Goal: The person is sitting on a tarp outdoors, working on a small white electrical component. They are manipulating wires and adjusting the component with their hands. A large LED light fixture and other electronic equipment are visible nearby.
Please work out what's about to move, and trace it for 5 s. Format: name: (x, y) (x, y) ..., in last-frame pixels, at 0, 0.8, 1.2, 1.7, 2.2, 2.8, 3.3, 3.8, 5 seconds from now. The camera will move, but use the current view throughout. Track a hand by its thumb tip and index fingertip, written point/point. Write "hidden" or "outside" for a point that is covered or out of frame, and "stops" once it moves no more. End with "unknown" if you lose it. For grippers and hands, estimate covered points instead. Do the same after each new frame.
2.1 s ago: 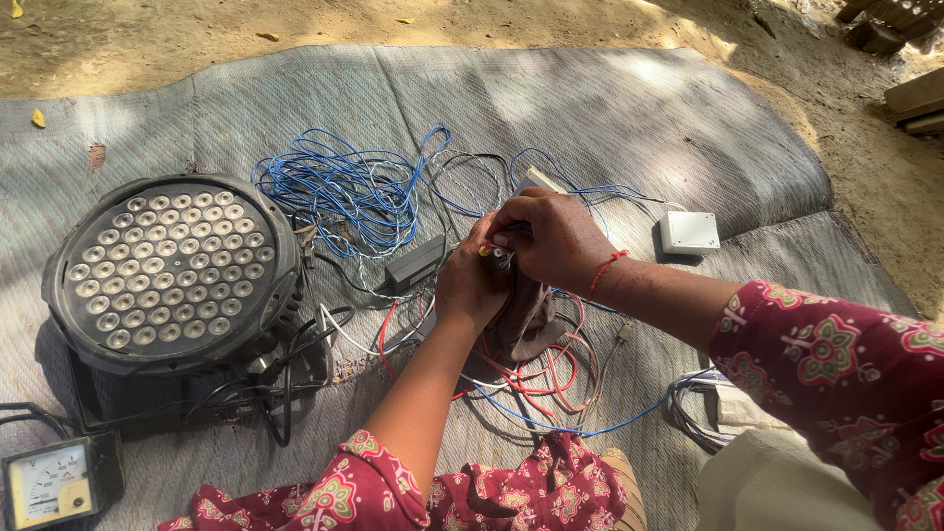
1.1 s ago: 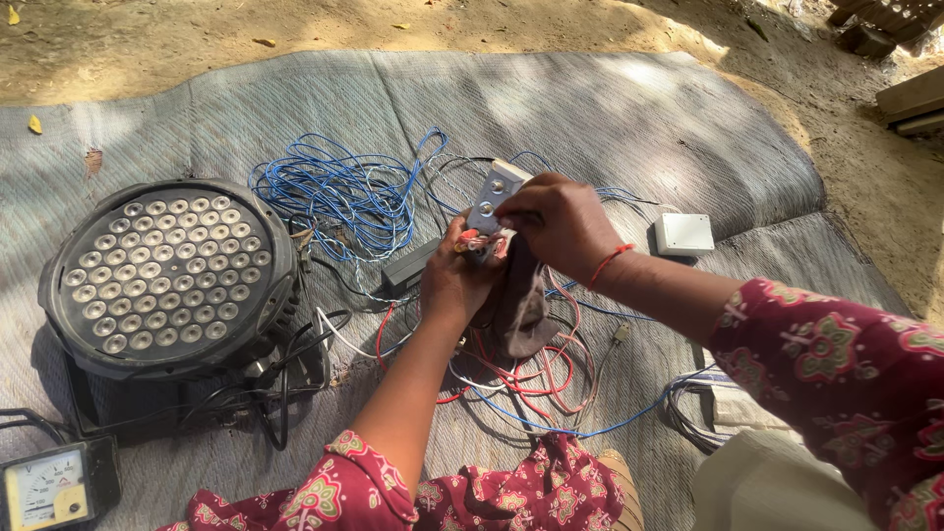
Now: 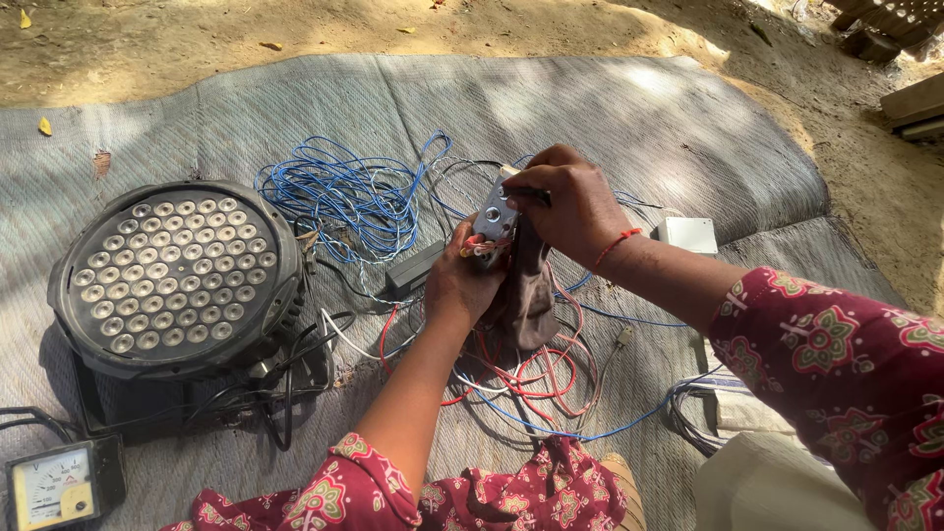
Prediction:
white and gray electronic box: (493, 229) (491, 230) (483, 260) (487, 258) (493, 241) stops
dark brown cloth: (524, 292) (520, 313) (523, 312) (519, 309) (519, 291) (523, 289) (522, 293) (525, 297) (529, 300)
left hand: (514, 254)/(482, 219) (512, 250)/(480, 222) (503, 268)/(486, 219) (505, 253)/(481, 198) (482, 277)/(464, 241) (489, 266)/(473, 204) (485, 268)/(478, 211) (495, 267)/(490, 203) (495, 258)/(484, 218)
right hand: (513, 202)/(509, 185) (508, 241)/(494, 221) (505, 247)/(497, 223) (508, 247)/(497, 240) (524, 205)/(519, 196) (531, 221)/(512, 190) (535, 219)/(520, 190) (516, 234)/(485, 206) (516, 243)/(497, 217)

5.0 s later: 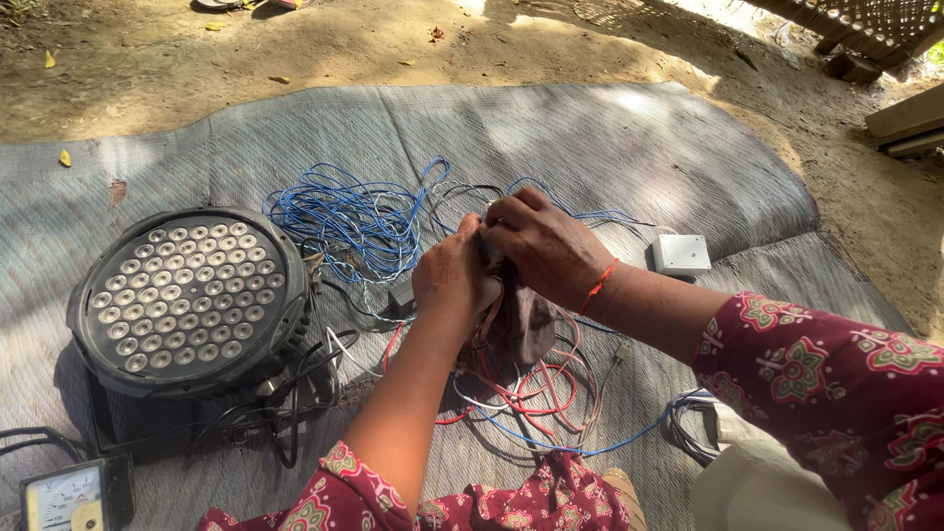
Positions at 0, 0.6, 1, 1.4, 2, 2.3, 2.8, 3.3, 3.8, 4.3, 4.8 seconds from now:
right hand: (510, 260)/(491, 236) (502, 273)/(498, 257) (506, 252)/(504, 243) (498, 255)/(493, 248) (493, 236)/(484, 229) (495, 238)/(487, 235) (496, 239)/(487, 235) (495, 238)/(486, 235) (498, 241)/(487, 236) (496, 242)/(488, 236) (500, 245)/(498, 237)

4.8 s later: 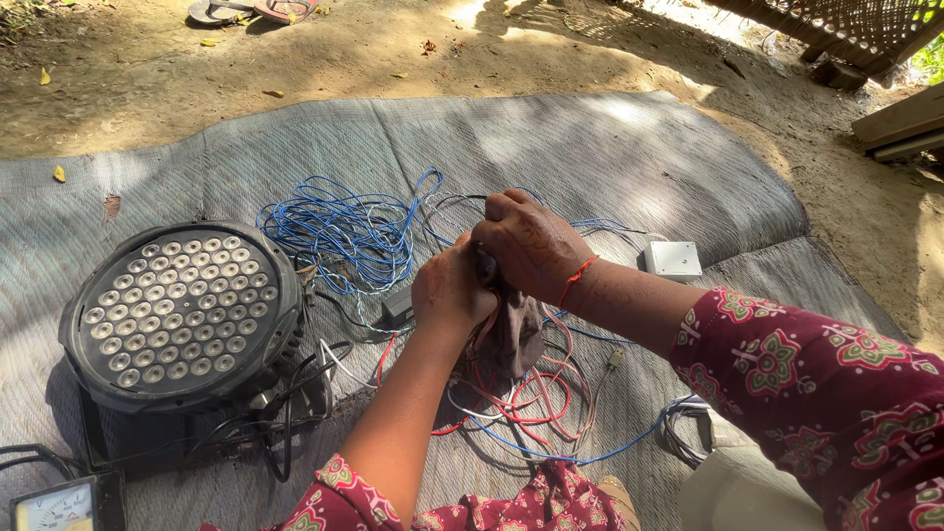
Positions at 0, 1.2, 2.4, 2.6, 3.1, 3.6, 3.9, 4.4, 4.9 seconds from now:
white and gray electronic box: (485, 273) (491, 271) (460, 290) (441, 305) (425, 323) (424, 332) (419, 346) (388, 355) (422, 268)
dark brown cloth: (510, 330) (512, 324) (498, 322) (482, 337) (454, 401) (458, 409) (448, 415) (434, 413) (472, 324)
left hand: (490, 287)/(478, 249) (494, 290)/(481, 255) (459, 298)/(445, 239) (455, 301)/(432, 246) (428, 308)/(406, 278) (423, 332)/(397, 276) (407, 337)/(393, 295) (354, 331)/(358, 321) (423, 253)/(413, 246)
right hand: (490, 255)/(488, 247) (488, 245)/(485, 243) (506, 257)/(495, 237) (470, 277)/(458, 263) (430, 321)/(410, 304) (413, 318)/(410, 308) (413, 334)/(405, 323) (379, 353)/(391, 334) (442, 242)/(446, 236)

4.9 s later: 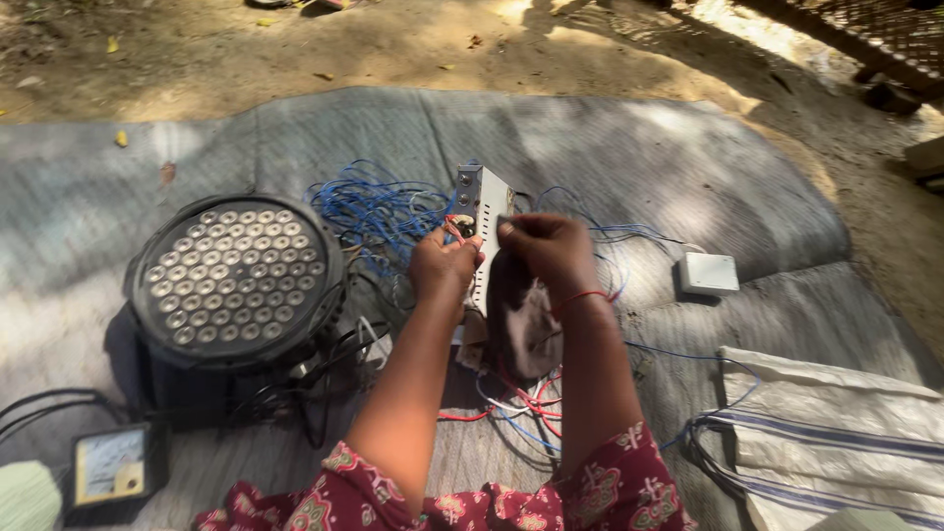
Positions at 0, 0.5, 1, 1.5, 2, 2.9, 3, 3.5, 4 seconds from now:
white and gray electronic box: (478, 254) (504, 251) (505, 255) (508, 261) (510, 267) (527, 265) (520, 263) (529, 257) (530, 252)
dark brown cloth: (524, 313) (527, 320) (526, 321) (533, 325) (537, 327) (547, 334) (546, 331) (552, 335) (561, 340)
left hand: (480, 238)/(471, 232) (497, 240)/(491, 240) (510, 229)/(506, 244) (515, 234)/(514, 241) (522, 234)/(518, 249) (540, 254)/(538, 261) (531, 249)/(530, 256) (543, 268)/(540, 260) (552, 282)/(552, 274)
right hand: (503, 229)/(506, 224) (491, 226)/(491, 224) (519, 222)/(518, 215) (529, 232)/(528, 229) (528, 227)/(516, 222) (539, 227)/(533, 228) (533, 229)/(528, 234) (536, 225)/(536, 226) (548, 225)/(550, 228)

